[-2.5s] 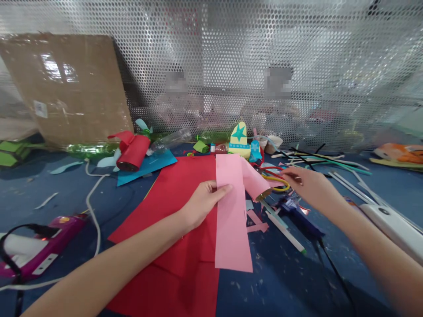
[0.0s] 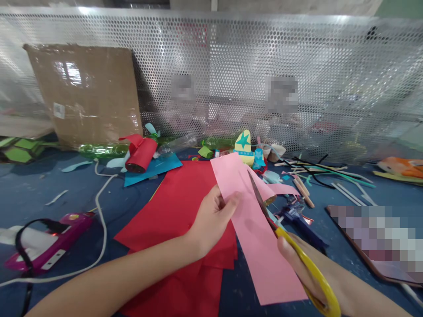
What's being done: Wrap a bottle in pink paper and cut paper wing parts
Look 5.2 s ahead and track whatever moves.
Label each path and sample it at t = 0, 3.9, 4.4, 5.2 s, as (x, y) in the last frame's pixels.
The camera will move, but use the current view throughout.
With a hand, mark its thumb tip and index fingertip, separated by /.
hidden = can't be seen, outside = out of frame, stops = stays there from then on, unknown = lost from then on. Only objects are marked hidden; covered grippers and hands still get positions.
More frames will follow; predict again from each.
pink paper strip: (254, 225) (259, 246) (255, 246) (246, 231)
red and yellow scissors: (281, 232) (276, 227) (309, 192) (282, 182)
left hand: (241, 191)/(242, 186) (251, 202)/(255, 212) (246, 198)/(249, 205) (236, 188)/(240, 202)
right hand: (272, 237)/(255, 228) (270, 230)/(260, 245) (294, 192)/(294, 207) (279, 183)/(278, 179)

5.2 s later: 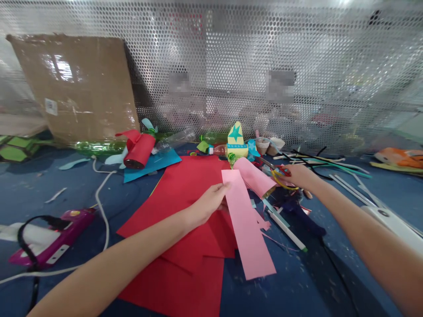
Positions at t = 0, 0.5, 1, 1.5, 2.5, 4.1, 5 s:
pink paper strip: (246, 222) (253, 248) (254, 254) (247, 253) (257, 254) (258, 224) (258, 224)
bottle wrapped in pink paper: (254, 177) (248, 173) (219, 175) stops
left hand: (236, 181)/(239, 194) (251, 202)/(254, 217) (256, 216)/(249, 229) (254, 207)/(251, 222) (247, 226)/(257, 208) (176, 190)/(163, 186) (165, 188)/(167, 181)
right hand: (277, 176)/(277, 172) (250, 185)/(255, 172) (223, 173)/(224, 167) (297, 211)/(306, 209) (284, 223)/(276, 222) (243, 186)/(242, 166) (232, 185)/(232, 183)

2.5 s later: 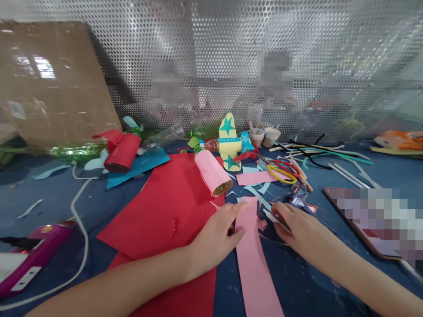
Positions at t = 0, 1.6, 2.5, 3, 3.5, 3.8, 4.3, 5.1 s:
pink paper strip: (253, 260) (255, 191) stops
red paper sheet: (165, 213) (172, 210) (170, 209) outside (191, 163) (193, 150) (158, 147) (119, 144)
red paper sheet: hidden hidden hidden (174, 221) (174, 221) (174, 221) (174, 221) (174, 208)
left hand: (241, 229)/(252, 209) (164, 194)/(150, 190) (148, 194)/(152, 185) outside/(25, 249) (143, 167)/(148, 161) (142, 162)/(146, 156) unknown
right hand: (282, 222)/(273, 221) (235, 186)/(233, 163) (223, 185)/(224, 182) (203, 223)/(201, 218) (218, 179)/(205, 193) (222, 173)/(210, 185) (206, 231)/(202, 216) (219, 247)/(204, 249)

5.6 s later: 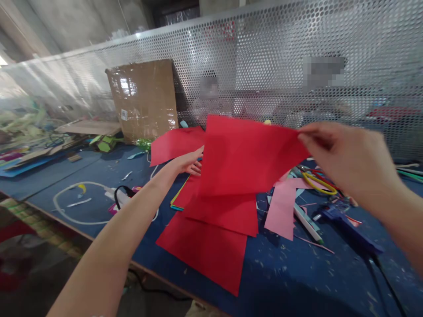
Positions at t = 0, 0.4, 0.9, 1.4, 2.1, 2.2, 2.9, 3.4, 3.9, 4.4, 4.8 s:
red paper sheet: (248, 157) (242, 174) (251, 208) (254, 197) (253, 200) (253, 200) (253, 201) (251, 197) (251, 198) (251, 199) (250, 207)

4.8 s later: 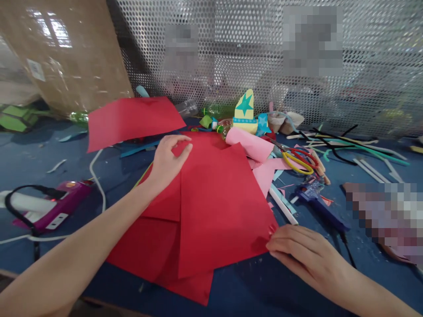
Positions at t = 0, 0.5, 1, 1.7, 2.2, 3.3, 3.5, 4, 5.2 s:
red paper sheet: (221, 208) (216, 222) (216, 226) (213, 204) (210, 201) stops
left hand: (191, 147)/(191, 144) (209, 170)/(210, 168) (228, 203)/(221, 200) (194, 244)/(199, 227) (193, 251)/(196, 226) (194, 257)/(200, 249) (193, 257)/(199, 251) (194, 259)/(198, 252) (229, 294)/(235, 255)
right hand: (277, 250)/(266, 250) (289, 250)/(275, 253) (267, 239)/(262, 222) (272, 223)/(272, 213) (270, 220)/(272, 217) (269, 219)/(264, 221) stops

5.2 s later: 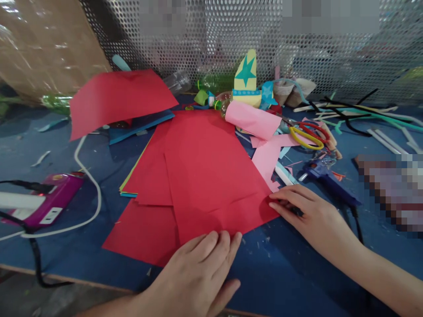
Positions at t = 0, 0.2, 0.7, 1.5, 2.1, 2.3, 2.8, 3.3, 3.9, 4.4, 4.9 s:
left hand: (237, 274)/(241, 237) (243, 279)/(243, 237) (258, 291)/(248, 238) (261, 298)/(249, 238) (263, 301)/(251, 235) (266, 302)/(252, 236) (265, 302)/(251, 234) (265, 301)/(250, 234) (262, 302)/(249, 234) (233, 291)/(230, 241) (198, 281)/(205, 258)
right hand: (275, 200)/(270, 200) (276, 201)/(271, 200) (282, 201)/(274, 200) (279, 212)/(269, 207) (272, 238)/(257, 231) (271, 233)/(257, 229) (286, 217)/(282, 226) (298, 214)/(288, 218) (278, 228)/(260, 225) stops

